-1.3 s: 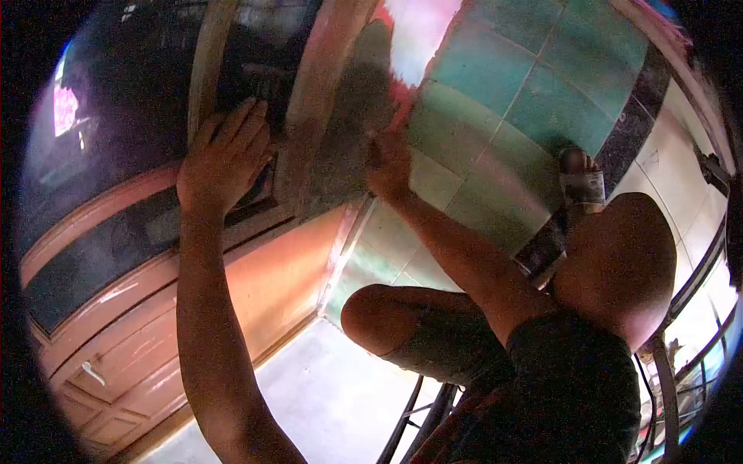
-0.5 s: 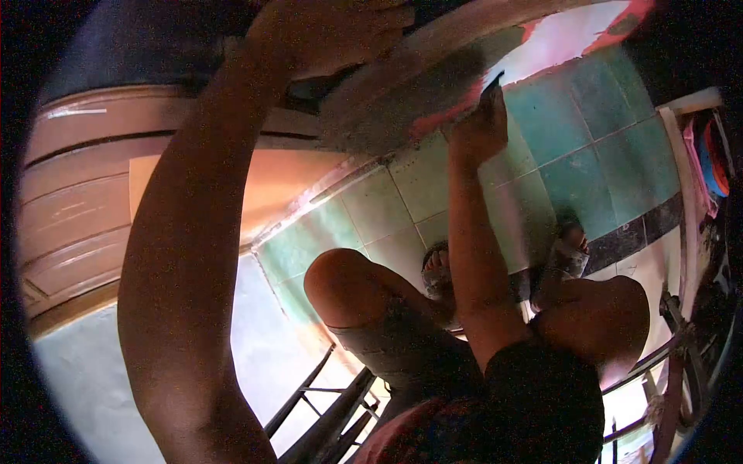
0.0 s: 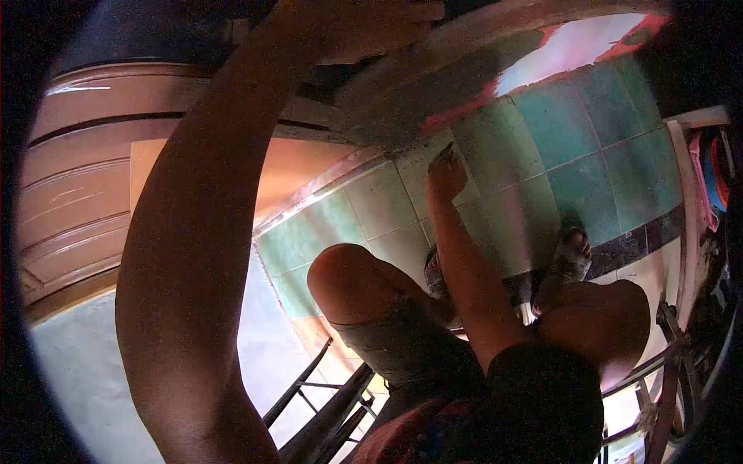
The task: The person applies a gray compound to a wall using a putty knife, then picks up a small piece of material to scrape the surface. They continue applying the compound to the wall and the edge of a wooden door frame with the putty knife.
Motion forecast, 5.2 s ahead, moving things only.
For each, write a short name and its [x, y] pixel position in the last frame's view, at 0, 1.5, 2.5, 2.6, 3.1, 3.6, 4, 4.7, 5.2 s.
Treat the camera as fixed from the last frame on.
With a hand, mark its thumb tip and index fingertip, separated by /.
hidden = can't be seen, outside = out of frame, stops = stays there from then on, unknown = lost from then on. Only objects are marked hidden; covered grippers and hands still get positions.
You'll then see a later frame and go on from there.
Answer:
putty knife coated with gray compound: [446, 152] hidden [607, 58] [602, 54] [675, 89] hidden hidden hidden hidden
left hand: [404, 33]/[418, 17] [399, 40]/[415, 23] [515, 344]/[522, 340] [517, 344]/[523, 340] [496, 334]/[505, 333] [531, 328]/[529, 330] [560, 314]/[554, 321] [725, 273]/[721, 241] unknown

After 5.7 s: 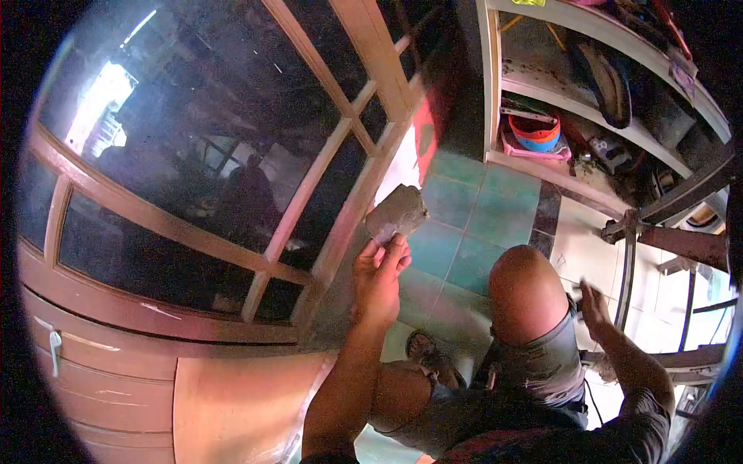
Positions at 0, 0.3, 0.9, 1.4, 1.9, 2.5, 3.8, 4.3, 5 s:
putty knife coated with gray compound: [396, 213] [397, 221] [396, 224] [404, 226] [399, 224] [414, 218] [466, 164] [427, 160] [468, 124]
left hand: [399, 238]/[401, 235] [399, 248]/[400, 243] [398, 248]/[401, 244] [405, 251]/[407, 248] [402, 249]/[404, 246] [419, 246]/[418, 242] [525, 315]/[522, 311] [511, 325]/[510, 321] [512, 316]/[509, 314]
right hand: [582, 280]/[573, 290] [581, 355]/[576, 371] [580, 364]/[575, 380] [580, 369]/[576, 386] [585, 366]/[582, 383] [550, 179]/[535, 169] [487, 171]/[489, 191] [442, 164]/[442, 170] [475, 126]/[475, 134]

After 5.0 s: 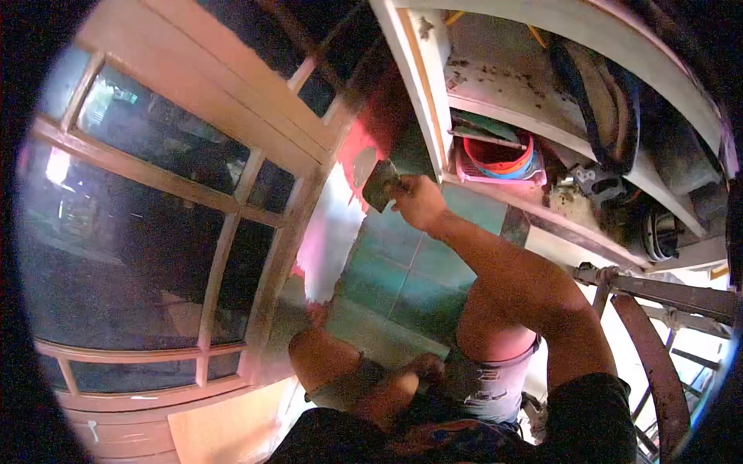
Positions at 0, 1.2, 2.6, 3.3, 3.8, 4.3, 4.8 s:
putty knife coated with gray compound: [381, 186] [391, 162] [388, 186] [371, 152] stops
left hand: [446, 370]/[446, 365] [451, 337]/[451, 332] [378, 259]/[387, 218] [354, 239]/[365, 224] [362, 239]/[372, 220] [367, 240]/[363, 212] [368, 274]/[367, 257]
right hand: [389, 189]/[392, 196] [397, 165]/[404, 172] [381, 189]/[388, 194] [371, 163]/[372, 155] [368, 167]/[366, 156] [365, 166]/[367, 164] [373, 166]/[374, 164]

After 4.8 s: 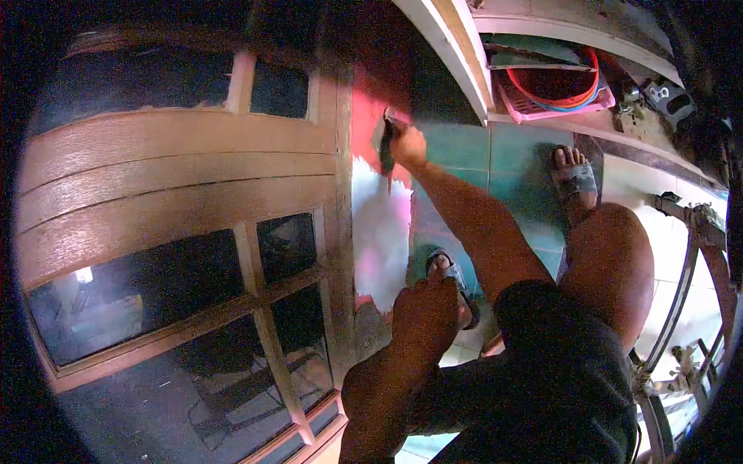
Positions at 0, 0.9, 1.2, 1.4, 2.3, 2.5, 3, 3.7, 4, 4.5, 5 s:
putty knife coated with gray compound: [392, 121] [397, 182] [400, 176] [397, 179] [406, 119] [391, 121] [389, 122] [379, 153] [402, 132] [412, 134] [409, 148]
left hand: [453, 310]/[445, 286] [452, 303]/[451, 284] [452, 296]/[449, 280] [451, 295]/[449, 280] [452, 300]/[447, 285] [459, 300]/[451, 282] [457, 298]/[452, 284] [454, 291]/[452, 275] [457, 295]/[453, 280] [457, 294]/[452, 279] [449, 295]/[444, 281]
right hand: [397, 135]/[398, 131] [408, 194]/[401, 183] [411, 187]/[406, 178] [410, 190]/[403, 182] [407, 126]/[407, 117] [399, 129]/[394, 119] [394, 136]/[390, 129] [392, 164]/[383, 150] [408, 139]/[403, 127] [417, 146]/[416, 132] [407, 161]/[404, 150]

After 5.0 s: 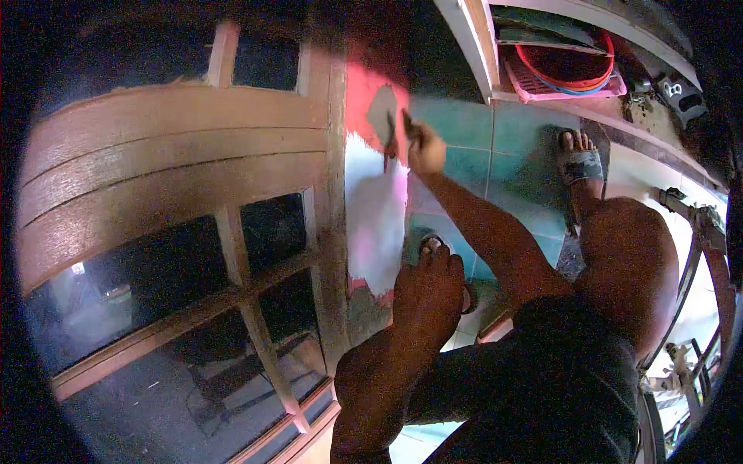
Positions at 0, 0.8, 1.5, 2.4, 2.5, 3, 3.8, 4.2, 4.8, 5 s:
putty knife coated with gray compound: [407, 124] [397, 107] [398, 115] [404, 111] [384, 102] [409, 148] [412, 152] [393, 157] [402, 159] [406, 158]
right hand: [405, 138]/[402, 125] [404, 111]/[405, 105] [403, 125]/[400, 115] [413, 126]/[406, 113] [396, 124]/[383, 110] [414, 151]/[413, 146] [414, 156]/[415, 145] [399, 163]/[403, 151] [411, 158]/[407, 147] [417, 158]/[414, 148]

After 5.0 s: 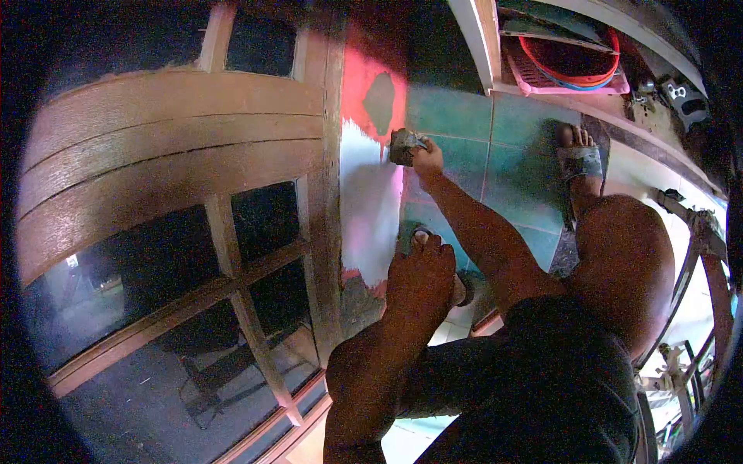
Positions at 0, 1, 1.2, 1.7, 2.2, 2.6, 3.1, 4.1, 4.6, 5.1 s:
right hand: [413, 147]/[411, 137] [389, 145]/[394, 138] [390, 149]/[400, 128] [402, 147]/[412, 126] [388, 146]/[394, 138] [397, 148]/[405, 132] [389, 143]/[396, 131] [409, 146]/[415, 139] [413, 145]/[410, 137] [388, 146]/[397, 129]

